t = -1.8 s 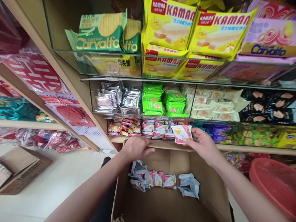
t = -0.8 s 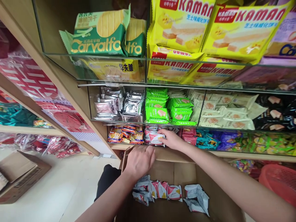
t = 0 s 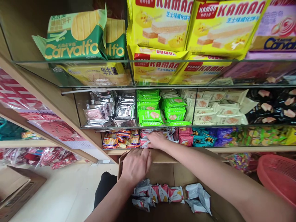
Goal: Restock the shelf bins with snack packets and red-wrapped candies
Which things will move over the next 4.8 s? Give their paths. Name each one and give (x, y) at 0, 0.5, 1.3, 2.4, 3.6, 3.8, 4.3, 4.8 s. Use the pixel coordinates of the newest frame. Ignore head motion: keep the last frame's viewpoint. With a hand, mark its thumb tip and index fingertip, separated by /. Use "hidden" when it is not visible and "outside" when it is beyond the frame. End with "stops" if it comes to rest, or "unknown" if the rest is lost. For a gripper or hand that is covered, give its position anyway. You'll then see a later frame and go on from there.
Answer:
white and pink snack packet: (194, 191) (194, 191) (194, 191) (189, 188) (186, 204) (184, 209) (182, 195) (191, 193)
left hand: (148, 153)/(146, 158) (148, 153)/(146, 156) (154, 148)/(153, 144) (157, 142)/(157, 140) (173, 180)/(177, 185) (186, 198)/(191, 214) (182, 201)/(174, 187) (173, 186)/(174, 166)
right hand: (149, 144)/(148, 139) (151, 146)/(150, 143) (169, 143)/(167, 142) (194, 192)/(185, 177) (200, 210)/(190, 190) (197, 214)/(188, 173) (190, 190)/(188, 186) (197, 193)/(189, 180)

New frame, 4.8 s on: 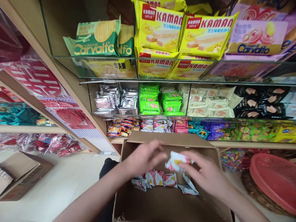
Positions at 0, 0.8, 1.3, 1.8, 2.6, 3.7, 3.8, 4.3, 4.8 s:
open cardboard box: (172, 185) (172, 185) (172, 185) (172, 185) (172, 185) (175, 180) (174, 184) (176, 189) (178, 193)
white and pink snack packet: (177, 162) (158, 126) (159, 127) (160, 127) (161, 127) hidden hidden hidden hidden
white and pink snack packet: (190, 183) (190, 183) (190, 183) (190, 183) (190, 183) (187, 174) (186, 174) (183, 172) (173, 174)
left hand: (164, 156)/(166, 144) (152, 132)/(153, 127) (157, 134)/(158, 124) (159, 131)/(161, 122) (160, 127)/(163, 123) (145, 138)/(142, 140) (146, 139)/(142, 142) (146, 145)/(151, 139) (171, 178)/(168, 170)
right hand: (182, 163)/(177, 155) (163, 127)/(163, 125) (162, 128)/(163, 124) (162, 127)/(163, 125) (162, 136)/(163, 134) (187, 195)/(182, 178) (185, 193)/(182, 182) (185, 176)/(181, 175) (188, 174)/(186, 177)

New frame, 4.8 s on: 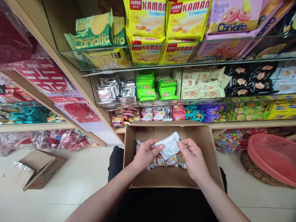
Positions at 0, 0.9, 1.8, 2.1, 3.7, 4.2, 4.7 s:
open cardboard box: (171, 157) (171, 157) (166, 152) (165, 148) (158, 147) (155, 143) (157, 144)
white and pink snack packet: (168, 146) (163, 142) (151, 113) (146, 114) hidden hidden hidden
left hand: (165, 146)/(164, 143) (161, 144)/(155, 132) (137, 120)/(136, 126) stops
right hand: (179, 142)/(178, 146) (171, 143)/(169, 143) (153, 116)/(154, 114) (149, 117)/(149, 112) unknown

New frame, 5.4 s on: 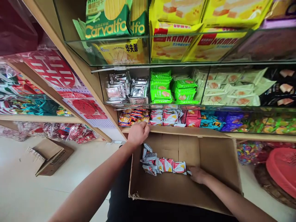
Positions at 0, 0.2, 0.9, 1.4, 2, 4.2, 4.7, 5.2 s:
open cardboard box: (184, 170) (184, 169) (191, 176) (191, 176) (191, 176) (171, 150) (184, 158) (183, 164)
white and pink snack packet: (189, 173) (188, 171) (182, 151) (183, 151) (177, 158) hidden hidden hidden
left hand: (148, 125)/(146, 129) (148, 125)/(146, 129) (181, 148)/(176, 150) (167, 144)/(168, 152) (176, 153)/(172, 153) (150, 123)/(148, 127) stops
right hand: (193, 177)/(187, 174) (193, 174)/(187, 173) (195, 149)/(189, 147) (198, 149)/(189, 152) (183, 153)/(183, 148) unknown

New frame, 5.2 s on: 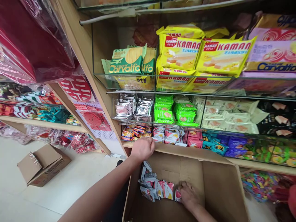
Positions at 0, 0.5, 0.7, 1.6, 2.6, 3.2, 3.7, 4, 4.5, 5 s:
open cardboard box: (185, 191) (189, 202) (189, 202) (183, 198) (179, 180) (178, 180) (177, 174) (176, 174) (183, 178) (184, 183)
white and pink snack packet: (179, 195) (183, 181) (186, 190) (191, 143) (171, 135) hidden hidden hidden hidden hidden
left hand: (154, 141)/(151, 145) (166, 152)/(169, 147) (183, 170)/(182, 180) (159, 141)/(159, 143) (152, 139)/(151, 143) stops
right hand: (185, 199)/(177, 192) (184, 177)/(182, 177) (187, 174)/(185, 183) (193, 145)/(199, 144) (172, 129)/(171, 131) (174, 128)/(174, 130) unknown

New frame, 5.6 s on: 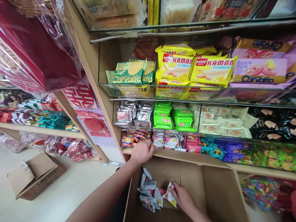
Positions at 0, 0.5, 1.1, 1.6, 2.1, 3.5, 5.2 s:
open cardboard box: (184, 192) (189, 207) (189, 207) (189, 207) (183, 197) (178, 184) (181, 191)
white and pink snack packet: (171, 194) (186, 187) (181, 178) (171, 182) (176, 141) (168, 142) hidden
left hand: (151, 144)/(151, 146) (184, 183)/(183, 180) (178, 177)/(173, 166) (172, 163)/(170, 170) (157, 145)/(155, 147) stops
right hand: (171, 188)/(170, 191) (192, 174)/(191, 185) (192, 178)/(192, 170) (178, 190)/(177, 180) (177, 140)/(179, 137) (170, 139)/(166, 136) (177, 142)/(175, 139)

